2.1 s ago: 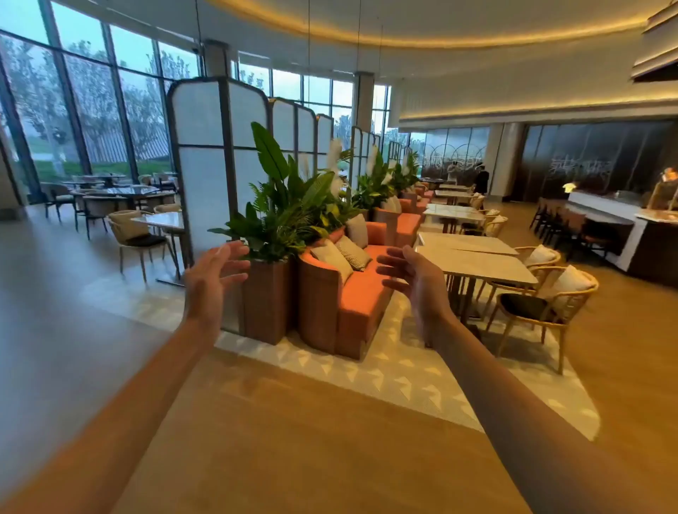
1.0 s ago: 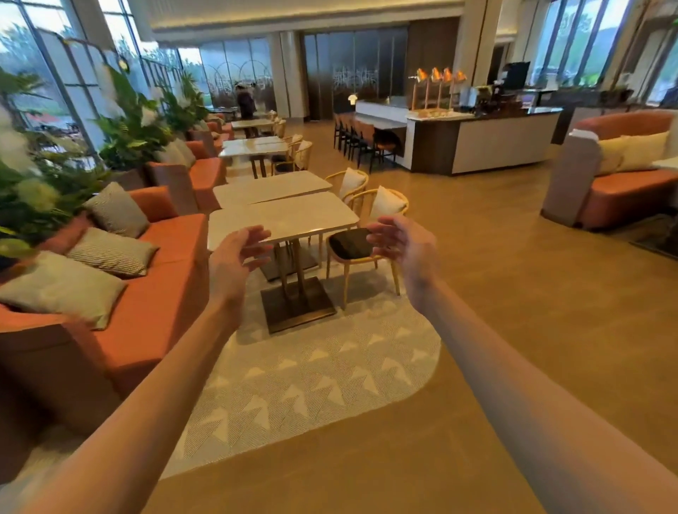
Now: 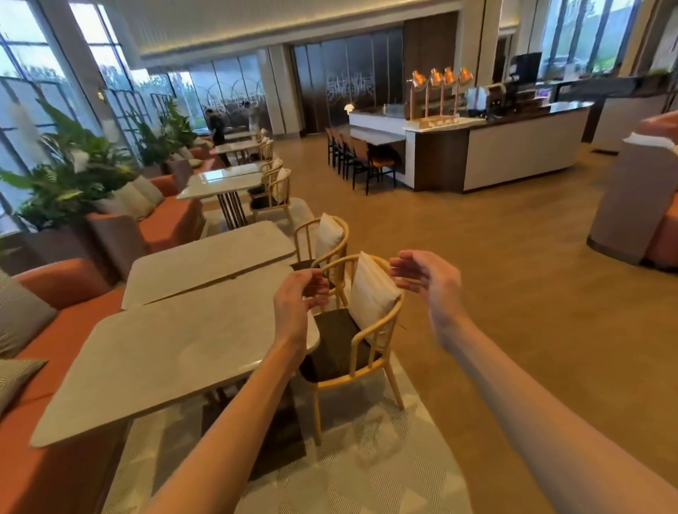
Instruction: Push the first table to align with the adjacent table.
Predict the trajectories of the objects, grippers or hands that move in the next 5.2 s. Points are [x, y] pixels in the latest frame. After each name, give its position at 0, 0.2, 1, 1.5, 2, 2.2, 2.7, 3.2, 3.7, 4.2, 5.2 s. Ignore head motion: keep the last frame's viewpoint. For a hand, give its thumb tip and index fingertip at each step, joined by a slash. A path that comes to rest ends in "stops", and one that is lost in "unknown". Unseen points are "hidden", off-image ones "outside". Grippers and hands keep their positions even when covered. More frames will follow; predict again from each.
left hand: [309, 272]/[326, 274] [350, 238]/[362, 239] [402, 152]/[407, 155] [350, 150]/[354, 146] [301, 158]/[304, 156] [285, 155]/[288, 155] [258, 158]/[258, 158] [237, 181]/[236, 181] [257, 208]/[256, 212] [259, 220]/[261, 224] [266, 224]/[268, 229]
right hand: [417, 252]/[397, 255] [427, 219]/[412, 224] [434, 138]/[427, 141] [374, 134]/[369, 138] [315, 144]/[312, 147] [296, 140]/[293, 144] [255, 154]/[255, 155] [227, 173]/[228, 174] [246, 203]/[247, 206] [257, 223]/[257, 227] [263, 227]/[262, 231]

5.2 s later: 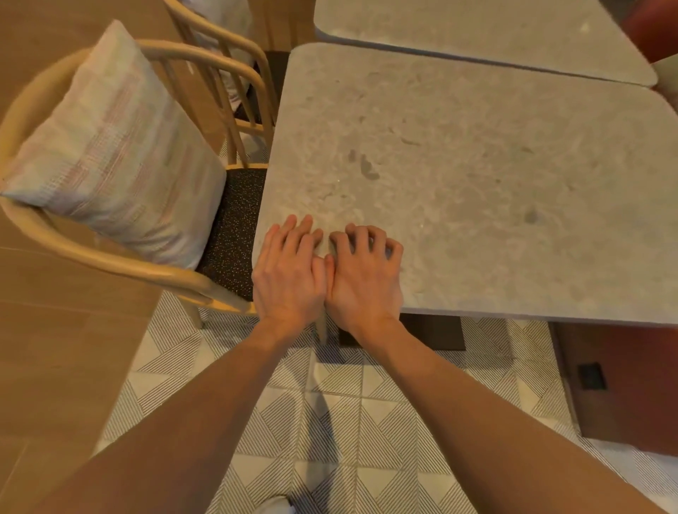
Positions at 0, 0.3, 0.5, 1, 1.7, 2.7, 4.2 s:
gray marble-top table: [479, 175] [478, 171] [477, 170] [475, 182] [475, 182] [475, 182] [481, 213]
left hand: [317, 246]/[313, 234] [312, 235]/[309, 223] [312, 237]/[310, 224] [444, 179]/[442, 176] outside outside outside
right hand: [333, 256]/[341, 246] [329, 245]/[337, 237] [329, 244]/[337, 238] [442, 194]/[435, 181] outside outside outside

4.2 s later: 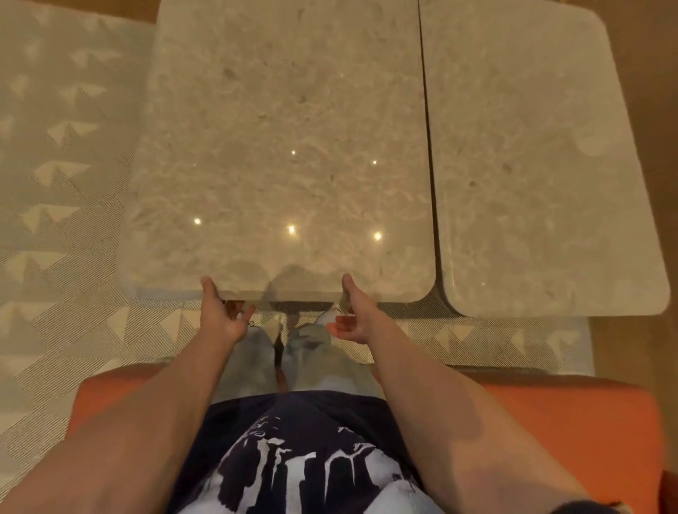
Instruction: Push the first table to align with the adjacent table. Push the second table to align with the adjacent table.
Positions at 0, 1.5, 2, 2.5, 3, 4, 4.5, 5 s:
gray marble-top table: [288, 138] [294, 142] [301, 117] stops
left hand: [211, 272]/[234, 279] [227, 308]/[245, 317] [230, 93]/[248, 104] outside outside unknown
right hand: [340, 275]/[336, 301] [352, 302]/[342, 302] [289, 103]/[279, 113] outside outside unknown

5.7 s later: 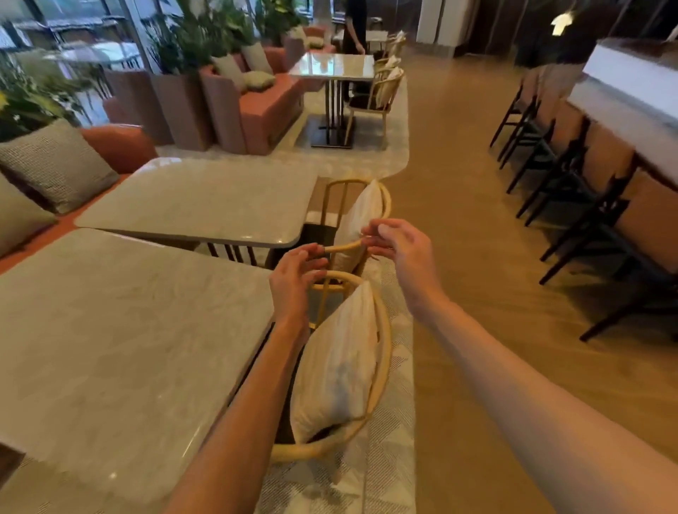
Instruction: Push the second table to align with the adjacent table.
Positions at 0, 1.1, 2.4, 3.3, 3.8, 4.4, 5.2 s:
gray marble-top table: [212, 198] [212, 198] [212, 198] [211, 222] [211, 225] [213, 230] [211, 249]
left hand: [304, 253]/[319, 249] [370, 114]/[374, 114] [274, 124]/[272, 127] [293, 171]/[300, 178] [292, 170]/[300, 176] [294, 171]/[301, 178] [301, 185]/[304, 190]
right hand: [384, 229]/[369, 225] [398, 102]/[394, 100] [269, 95]/[267, 99] [282, 169]/[277, 174] [283, 169]/[277, 175] [283, 169]/[278, 176] [291, 177]/[284, 183]

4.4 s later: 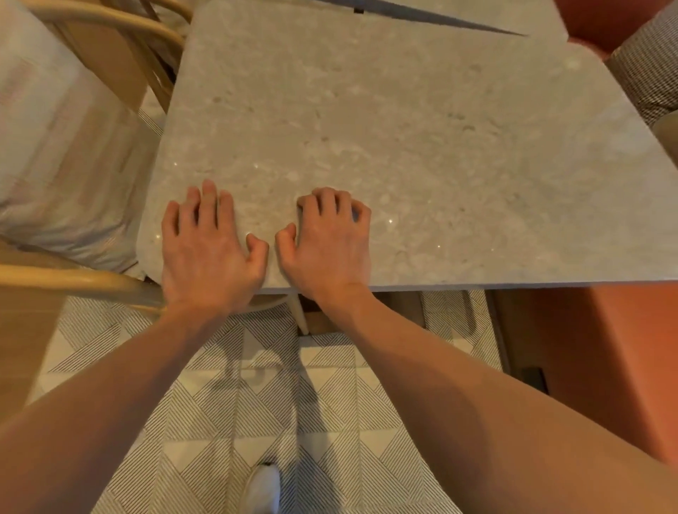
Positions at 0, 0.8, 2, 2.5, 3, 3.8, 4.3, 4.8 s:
gray marble-top table: [408, 143] [387, 129] [397, 109] [456, 134] [475, 156] [486, 163] [489, 167] [483, 160]
left hand: [250, 234]/[216, 197] [210, 169]/[195, 135] [480, 207]/[470, 187] [598, 219]/[574, 200] [636, 233]/[602, 213] [642, 239]/[605, 212] [650, 223]/[611, 196] [650, 223]/[603, 199]
right hand: [292, 224]/[307, 212] [248, 170]/[270, 163] [500, 200]/[498, 184] [654, 234]/[641, 220] [649, 243]/[642, 220] [652, 243]/[633, 223] [656, 225]/[635, 204] [653, 226]/[634, 206]

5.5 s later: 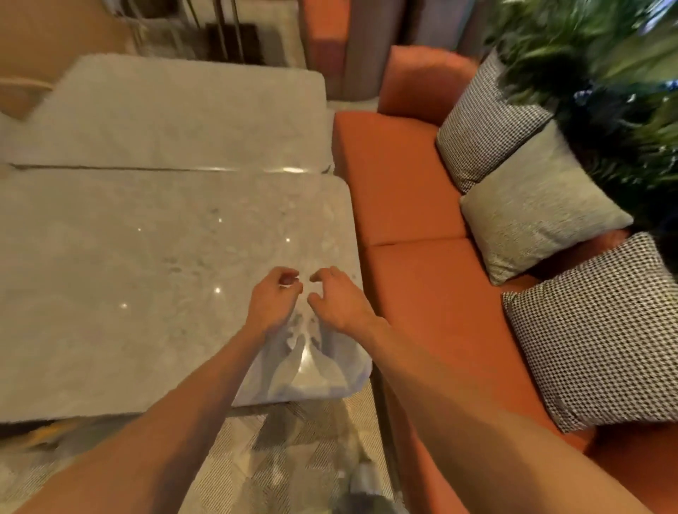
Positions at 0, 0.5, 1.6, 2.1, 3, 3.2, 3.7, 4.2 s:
gray marble-top table: [154, 281] [154, 281] [154, 281] [144, 281] [165, 275] [168, 271] [189, 276] [189, 276]
left hand: [298, 282]/[299, 273] [280, 196]/[280, 192] outside outside outside outside outside outside
right hand: [312, 289]/[313, 273] [275, 205]/[278, 202] outside outside outside outside outside outside

